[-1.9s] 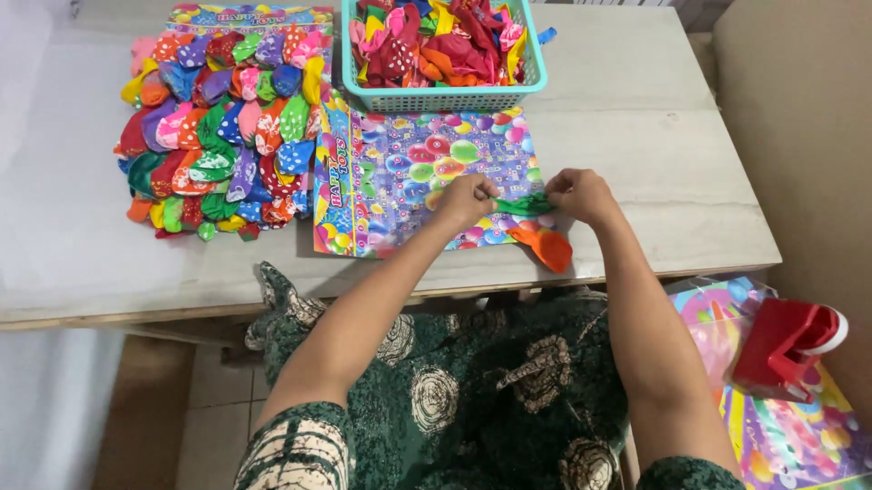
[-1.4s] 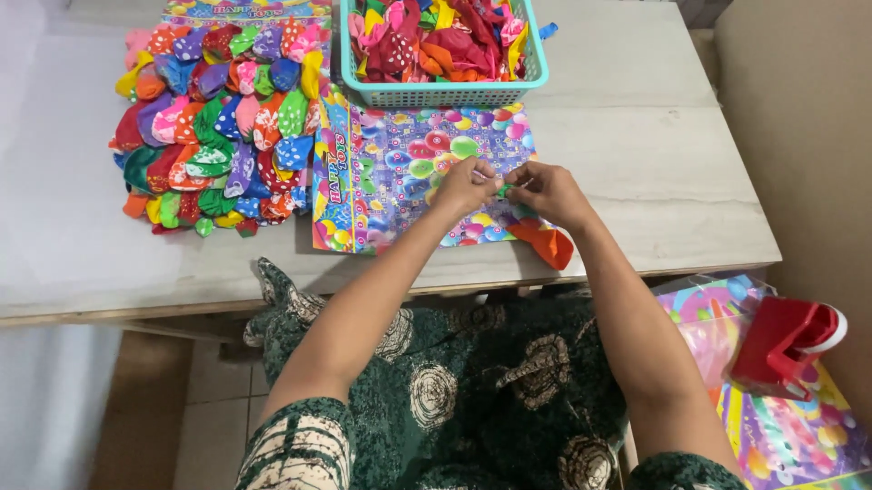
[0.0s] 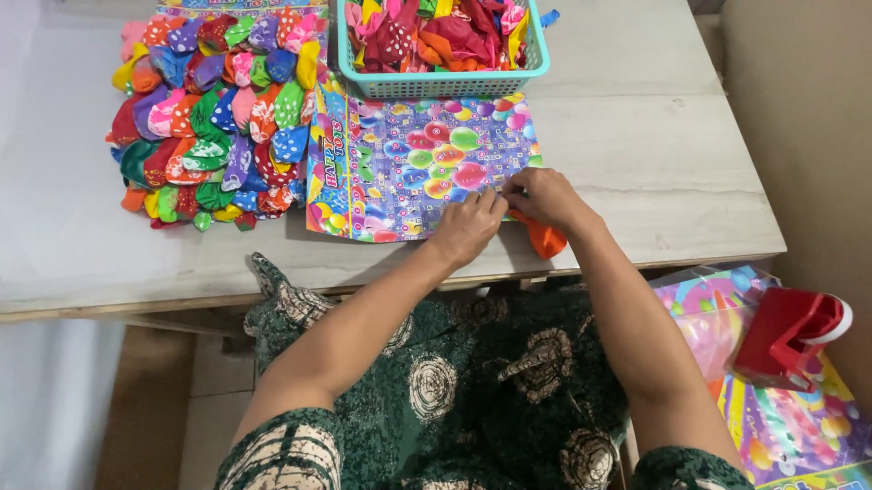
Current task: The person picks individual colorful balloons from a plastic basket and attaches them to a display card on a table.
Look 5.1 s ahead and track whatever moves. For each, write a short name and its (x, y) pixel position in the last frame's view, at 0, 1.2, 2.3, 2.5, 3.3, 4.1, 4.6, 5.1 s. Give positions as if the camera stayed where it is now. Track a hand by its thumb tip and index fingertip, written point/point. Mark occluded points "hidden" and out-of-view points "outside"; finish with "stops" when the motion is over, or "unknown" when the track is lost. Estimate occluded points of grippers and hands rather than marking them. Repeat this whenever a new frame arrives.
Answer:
yellow balloon: (516, 41) (516, 41) (516, 41) (516, 41) (510, 38) (530, 67) (527, 118) (521, 186)
left hand: (491, 210)/(495, 209) (491, 202)/(491, 212) (487, 233)/(490, 196) (477, 195)/(476, 161) (457, 116)/(461, 99) (500, 61)/(503, 48) (485, 120)/(484, 110) (500, 189)/(494, 176)
right hand: (509, 200)/(508, 196) (498, 198)/(497, 189) (531, 200)/(519, 187) (542, 177)/(533, 163) (512, 61)/(508, 22) (530, 57)/(529, 64) (552, 121)/(553, 119) (529, 184)/(524, 161)

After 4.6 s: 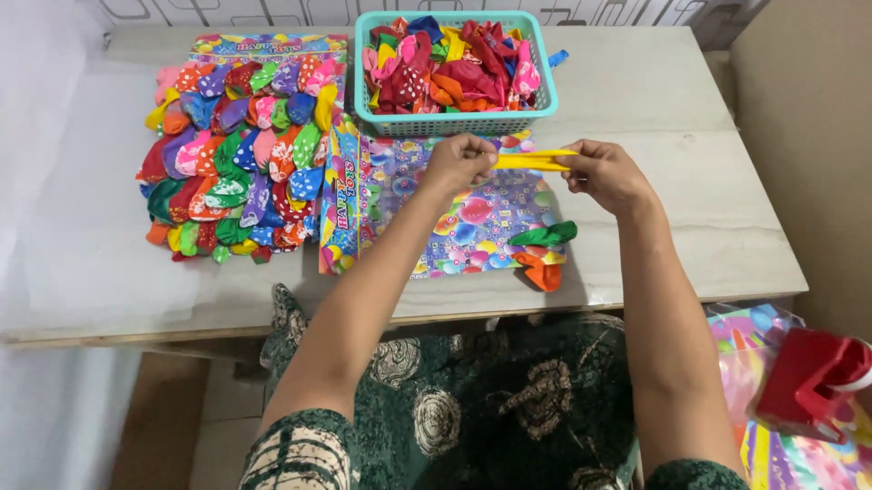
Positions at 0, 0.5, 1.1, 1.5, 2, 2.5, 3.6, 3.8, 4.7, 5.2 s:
yellow balloon: (533, 161) (528, 225) (533, 219) hidden hidden hidden hidden hidden (503, 220) (518, 219)
left hand: (493, 159)/(492, 150) (508, 225)/(502, 211) (510, 219)/(501, 204) (489, 275)/(495, 232) (489, 258)/(498, 246) (492, 245)/(491, 253) (491, 240)/(485, 252) (491, 239)/(484, 252) (485, 239)/(481, 252) (488, 270)/(482, 243)
right hand: (559, 161)/(560, 159) (536, 221)/(531, 199) (516, 206)/(518, 200) (514, 223)/(515, 215) (507, 227)/(510, 220) (509, 229)/(509, 227) (504, 226)/(503, 221) (506, 224)/(508, 223) (497, 230)/(491, 218) (525, 216)/(522, 195)

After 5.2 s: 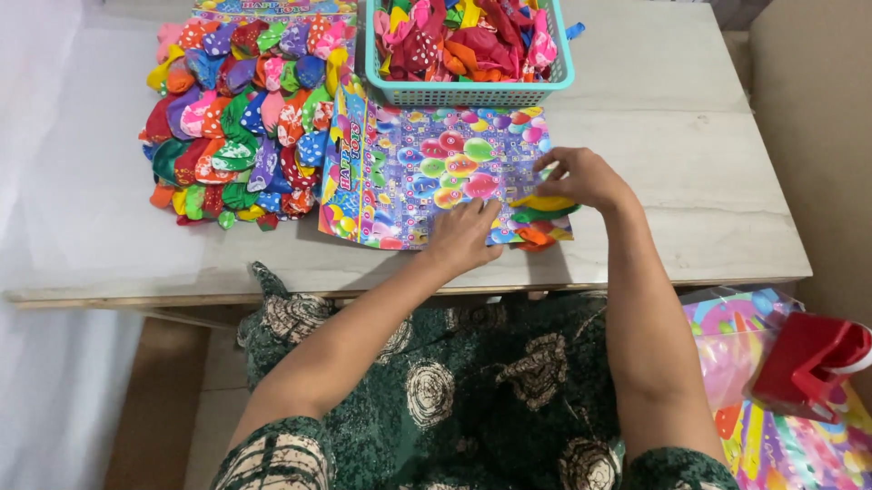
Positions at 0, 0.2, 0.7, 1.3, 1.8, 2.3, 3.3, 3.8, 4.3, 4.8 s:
bright pink patterned balloon: (542, 45) (542, 45) (542, 45) (537, 36) (522, 121) (531, 182) (529, 189) (532, 187) (534, 188) (528, 182)
left hand: (498, 247)/(493, 219) (492, 248)/(489, 217) (470, 186)/(481, 168) (464, 163)/(474, 144) (500, 138)/(490, 99) (502, 185)/(508, 172) (502, 217)/(501, 189) (494, 241)/(496, 195) (504, 261)/(508, 207) (495, 254)/(519, 227)
right hand: (537, 193)/(535, 172) (567, 185)/(571, 168) (583, 154)/(581, 139) (531, 46)/(542, 80) (570, 53)/(537, 98) (566, 181)/(561, 174) (517, 192)/(521, 184) (518, 190)/(519, 182) (522, 191)/(526, 184) (513, 187)/(515, 179)

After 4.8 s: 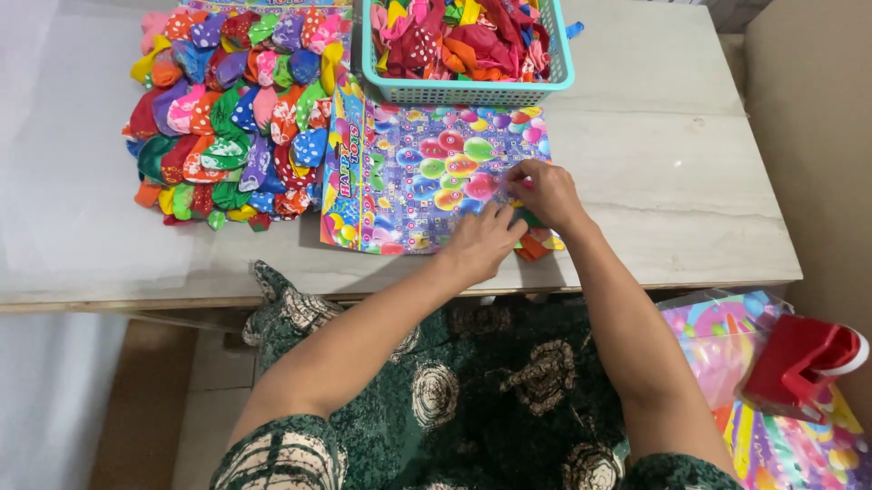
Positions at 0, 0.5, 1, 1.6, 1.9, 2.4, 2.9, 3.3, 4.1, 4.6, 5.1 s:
bright pink patterned balloon: (523, 184) (518, 181) hidden hidden hidden (542, 189) (536, 206) (527, 205) (530, 181) (535, 188) (535, 188)
orange balloon: (533, 246) (533, 246) (533, 246) (533, 246) (533, 246) (533, 246) (528, 237) (529, 239) (555, 245) stops
left hand: (489, 256)/(513, 229) (503, 226)/(503, 238) (506, 218)/(501, 232) (505, 215)/(502, 230) (501, 212)/(499, 227) (489, 219)/(498, 221) (488, 238)/(500, 206) (486, 235)/(501, 204) (489, 243)/(492, 207) (477, 230)/(488, 199) (477, 230)/(485, 195)
right hand: (507, 188)/(509, 180) (508, 188)/(509, 182) (514, 184)/(515, 183) (512, 178)/(506, 171) (511, 178)/(504, 167) (550, 172)/(554, 163) (536, 253)/(543, 211) (538, 259)/(547, 238) (548, 210)/(540, 180) (527, 204)/(519, 178) (513, 214)/(508, 189)

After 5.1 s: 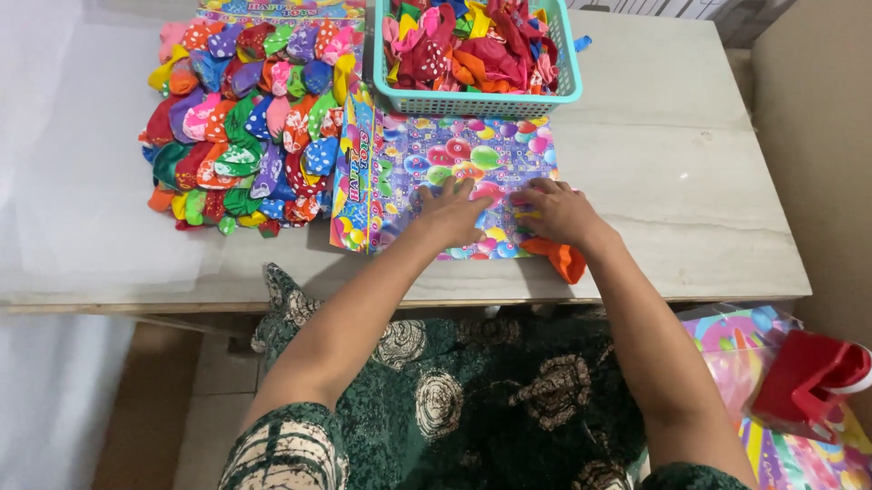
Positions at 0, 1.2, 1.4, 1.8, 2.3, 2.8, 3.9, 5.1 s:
dark red balloon: hidden (511, 38) (520, 41) (554, 60) (532, 197) (529, 178) (524, 180) hidden
left hand: (484, 237)/(491, 203) (508, 80)/(512, 75) (524, 45)/(522, 42) (520, 39)/(534, 21) (501, 187)/(506, 181) (507, 184)/(509, 175) (511, 215)/(508, 229) (506, 219)/(511, 220)
right hand: (519, 222)/(515, 198) (571, 76)/(560, 64) (571, 75)/(563, 60) (566, 77)/(562, 75) (565, 195)/(568, 192) (524, 190)/(525, 181) (517, 187)/(519, 183) (518, 198)/(509, 199)

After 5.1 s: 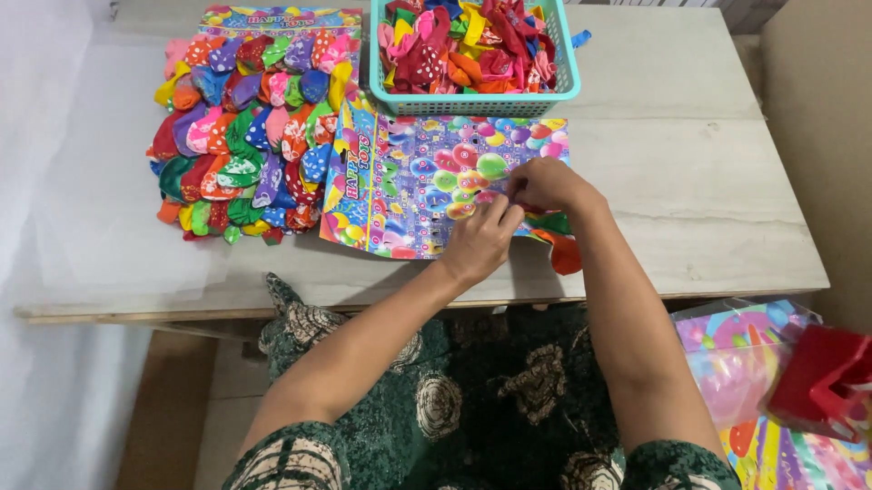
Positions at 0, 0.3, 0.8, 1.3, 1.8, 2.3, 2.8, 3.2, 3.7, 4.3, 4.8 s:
small light pink balloon: (542, 68) (542, 68) (542, 68) (542, 68) (542, 68) (542, 68) (549, 62) (531, 98) (536, 157) (531, 170) hidden
printed balloon display card: (447, 182) (447, 182) (443, 181) (442, 187) (447, 195) (447, 195) (447, 195) (447, 195) (447, 195) (447, 195) (450, 201)
left hand: (504, 221)/(509, 222) (502, 220)/(506, 222) (499, 223)/(504, 221) (497, 235)/(508, 219) (488, 212)/(489, 179) (476, 198)/(485, 165) (471, 192)/(484, 162) (515, 160)/(490, 110) (514, 152)/(519, 145) (524, 176)/(521, 162) (485, 188)/(474, 121)
right hand: (518, 199)/(509, 201) (521, 199)/(516, 200) (512, 197)/(508, 186) (548, 186)/(542, 175) (573, 160)/(568, 151) (548, 89)/(549, 77) (543, 51)/(553, 70) (553, 90)/(540, 82) (549, 167)/(548, 160) (528, 188)/(531, 170) (543, 189)/(542, 182)

